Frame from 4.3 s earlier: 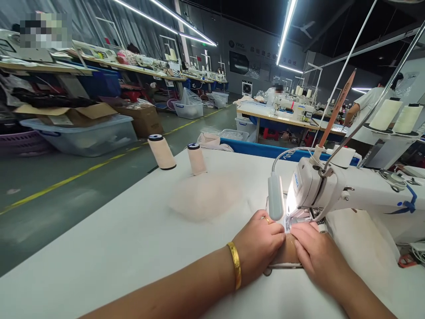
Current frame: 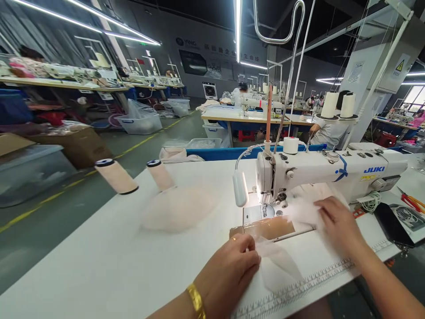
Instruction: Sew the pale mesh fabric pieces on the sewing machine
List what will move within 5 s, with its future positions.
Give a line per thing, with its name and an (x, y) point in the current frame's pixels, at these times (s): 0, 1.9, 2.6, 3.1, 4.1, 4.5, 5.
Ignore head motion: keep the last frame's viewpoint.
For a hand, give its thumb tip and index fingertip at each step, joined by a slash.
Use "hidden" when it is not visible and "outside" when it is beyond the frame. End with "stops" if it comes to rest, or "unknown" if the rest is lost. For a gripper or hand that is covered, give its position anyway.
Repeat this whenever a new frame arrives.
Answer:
pale pink mesh fabric piece: (286, 244) (255, 266) (264, 259) (259, 254) stops
right hand: (322, 210)/(312, 208) (268, 251)/(267, 236) (284, 250)/(282, 254) (258, 234)/(265, 236) (263, 230)/(267, 234) (266, 231)/(269, 236) (267, 233)/(270, 237)

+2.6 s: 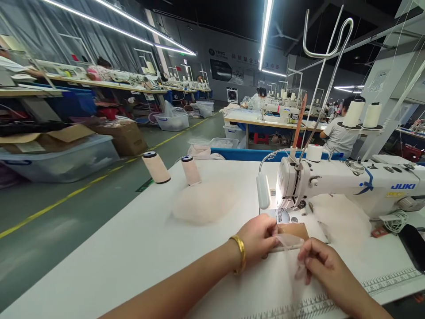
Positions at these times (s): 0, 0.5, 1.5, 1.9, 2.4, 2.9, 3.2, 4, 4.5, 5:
pale pink mesh fabric piece: (282, 264) (279, 258) (280, 257) (281, 258) (281, 257) (282, 258) (282, 259) (282, 256) (284, 249) (285, 246)
left hand: (280, 244)/(272, 239) (282, 237)/(273, 239) (284, 237)/(277, 236) (286, 238)/(276, 235) (285, 236)/(276, 237) (285, 236)/(281, 236) (284, 239)/(276, 241) (273, 233)/(277, 243) (273, 237)/(280, 235) (280, 263)/(281, 239)
right hand: (302, 258)/(300, 262) (278, 237)/(283, 240) (282, 234)/(285, 238) (284, 235)/(287, 240) (286, 238)/(288, 242) (285, 237)/(287, 241) (286, 237)/(287, 241) (287, 229)/(282, 236) (290, 225)/(281, 224) (292, 227)/(282, 227)

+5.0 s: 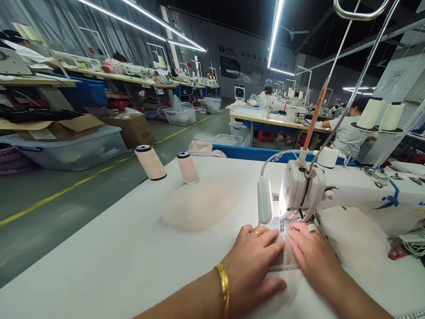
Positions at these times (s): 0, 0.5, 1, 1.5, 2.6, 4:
pale pink mesh fabric piece: (288, 262) (285, 252) (288, 234) (283, 259) (285, 240) (284, 245)
left hand: (282, 285)/(283, 254) (270, 252)/(273, 258) (278, 245)/(273, 252) (283, 256)/(277, 268) (276, 242)/(279, 252) (268, 253)/(272, 262)
right hand: (296, 240)/(285, 238) (295, 249)/(292, 260) (299, 232)/(295, 243) (294, 256)/(295, 269) (293, 244)/(285, 245) (299, 256)/(282, 258)

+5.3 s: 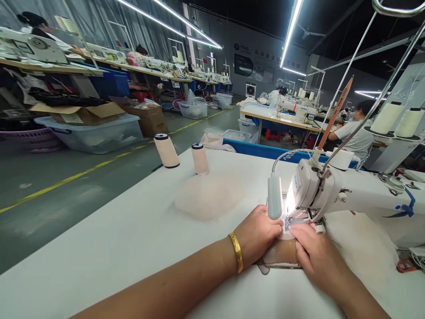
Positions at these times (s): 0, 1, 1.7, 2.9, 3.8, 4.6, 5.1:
pale pink mesh fabric piece: (288, 234) (287, 254) (289, 245) (288, 241) (289, 229) (264, 257) (269, 263)
right hand: (302, 242)/(287, 239) (289, 257)/(290, 265) (291, 249)/(288, 253) (294, 253)/(289, 259) (295, 236)/(289, 225) (276, 269)/(260, 263) (294, 265)/(286, 272)

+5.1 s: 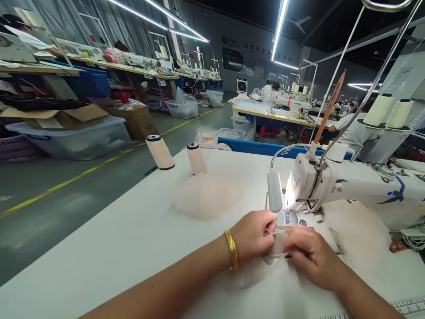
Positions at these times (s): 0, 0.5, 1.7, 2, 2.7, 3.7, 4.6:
pale pink mesh fabric piece: (272, 253) (281, 253) (283, 253) (284, 253) (286, 254) (288, 242) (287, 232)
left hand: (268, 241)/(267, 235) (292, 236)/(283, 242) (294, 239)/(289, 234) (293, 240)/(284, 240) (283, 239)/(286, 251) (282, 235)/(282, 237) (276, 234)/(280, 235)
right hand: (295, 253)/(288, 259) (289, 240)/(293, 243) (292, 235)/(293, 244) (293, 236)/(295, 245) (293, 231)/(293, 237) (297, 228)/(293, 236) (296, 232)/(293, 241)

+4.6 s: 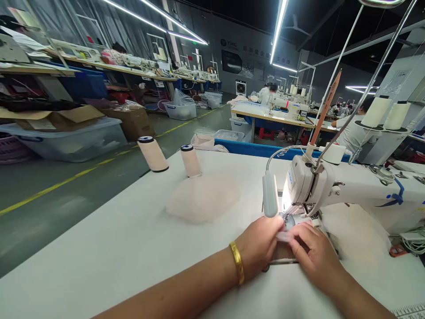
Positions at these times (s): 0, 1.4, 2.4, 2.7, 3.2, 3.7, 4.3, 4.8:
left hand: (272, 239)/(277, 241) (270, 248)/(277, 254) (274, 231)/(275, 243) (272, 228)/(275, 240) (285, 245)/(272, 234) (279, 238)/(265, 243) (281, 252)/(281, 253) (280, 249)/(278, 253)
right hand: (293, 238)/(290, 247) (299, 240)/(295, 254) (298, 235)/(285, 236) (297, 234)/(284, 231) (302, 230)/(289, 225) (313, 223)/(306, 227) (300, 243)/(288, 244) (297, 248)/(283, 251)

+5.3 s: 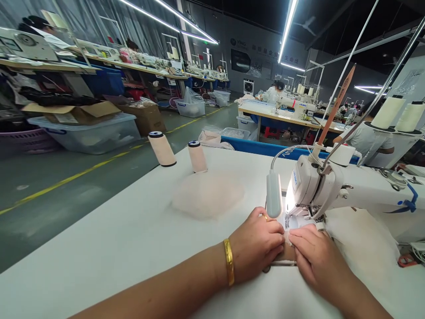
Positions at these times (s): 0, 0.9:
left hand: (281, 243)/(280, 249) (278, 230)/(276, 237)
right hand: (302, 246)/(287, 247) (301, 241)/(285, 238)

